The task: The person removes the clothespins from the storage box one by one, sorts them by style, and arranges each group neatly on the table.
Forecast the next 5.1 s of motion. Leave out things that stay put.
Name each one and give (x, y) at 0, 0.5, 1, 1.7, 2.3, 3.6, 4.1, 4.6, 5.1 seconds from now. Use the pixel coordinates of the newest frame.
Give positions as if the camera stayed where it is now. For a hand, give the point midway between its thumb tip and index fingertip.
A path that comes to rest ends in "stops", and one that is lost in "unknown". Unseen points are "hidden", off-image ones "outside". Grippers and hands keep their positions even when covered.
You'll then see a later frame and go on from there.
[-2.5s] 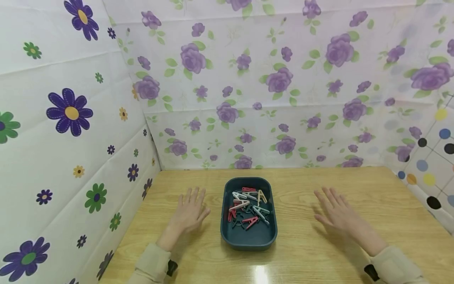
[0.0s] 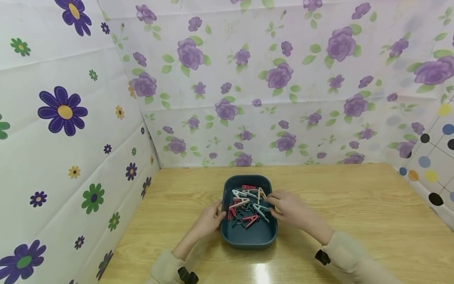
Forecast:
light teal clothespin: (260, 210) (260, 210) (257, 209) (254, 210) (256, 204) (272, 193) (280, 195) (286, 195) (289, 195)
right hand: (263, 204) (257, 208) (258, 213) (256, 211) (252, 202) (268, 191) (274, 192) (279, 195) (285, 197)

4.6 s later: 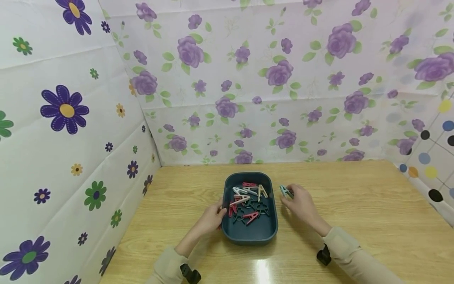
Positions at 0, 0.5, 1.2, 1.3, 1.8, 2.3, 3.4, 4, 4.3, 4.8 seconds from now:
light teal clothespin: (286, 192) (290, 192) (294, 193) (295, 192) (297, 191) (297, 193) stops
right hand: (279, 192) (285, 194) (290, 196) (291, 196) (292, 195) (292, 191) (281, 184) (273, 181) (268, 178) (263, 184)

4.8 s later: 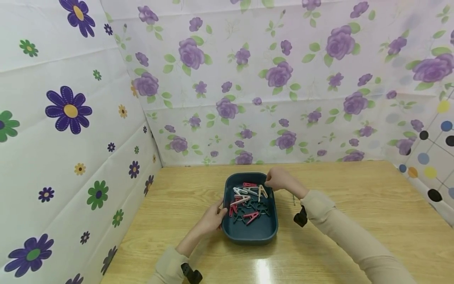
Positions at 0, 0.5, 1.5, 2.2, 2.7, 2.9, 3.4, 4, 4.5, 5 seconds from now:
beige clothespin: (262, 192) (262, 192) (259, 196) (256, 197) (253, 187) (254, 186) (258, 184) (268, 182) (283, 185) (294, 186)
gray clothespin: (253, 191) (253, 191) (253, 191) (250, 191) (248, 192) (249, 192) (259, 201) stops
right hand: (263, 184) (258, 182) (255, 192) (251, 194) (252, 190) (253, 189) (258, 187) (267, 184) (279, 185) (290, 187)

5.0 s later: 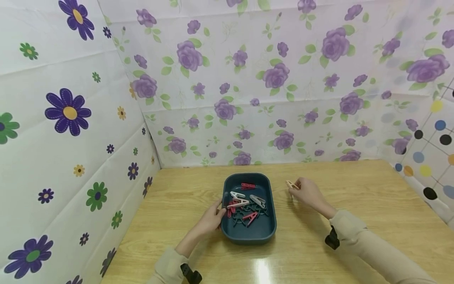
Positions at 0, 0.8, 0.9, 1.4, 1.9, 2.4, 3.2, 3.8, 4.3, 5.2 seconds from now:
beige clothespin: (292, 185) (307, 189) (307, 189) (307, 190) (306, 191) (309, 194) stops
right hand: (288, 187) (304, 192) (305, 192) (303, 194) (304, 193) (303, 190) (286, 186) (275, 182) (266, 182) (257, 185)

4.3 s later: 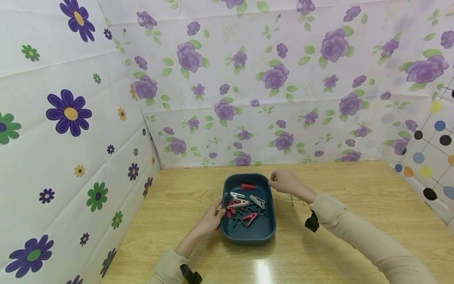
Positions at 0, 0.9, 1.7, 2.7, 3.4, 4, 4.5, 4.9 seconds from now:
gray clothespin: (258, 201) (258, 201) (258, 201) (252, 195) (253, 189) (261, 180) (271, 181) (278, 184)
right hand: (266, 182) (257, 186) (251, 196) (251, 195) (250, 189) (257, 181) (266, 181) (273, 185)

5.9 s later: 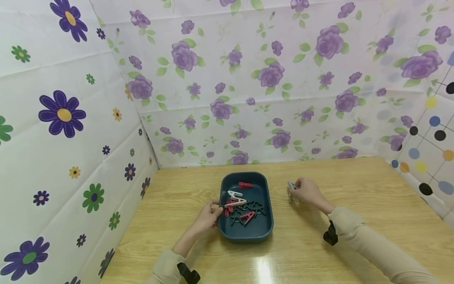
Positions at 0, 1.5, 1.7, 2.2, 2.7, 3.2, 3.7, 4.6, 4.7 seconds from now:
gray clothespin: (292, 186) (316, 187) (317, 188) (316, 188) (315, 188) (315, 188) (315, 186) hidden hidden
right hand: (288, 188) (314, 189) (314, 191) (311, 193) (310, 191) (310, 191) (309, 186) (291, 181) (289, 180)

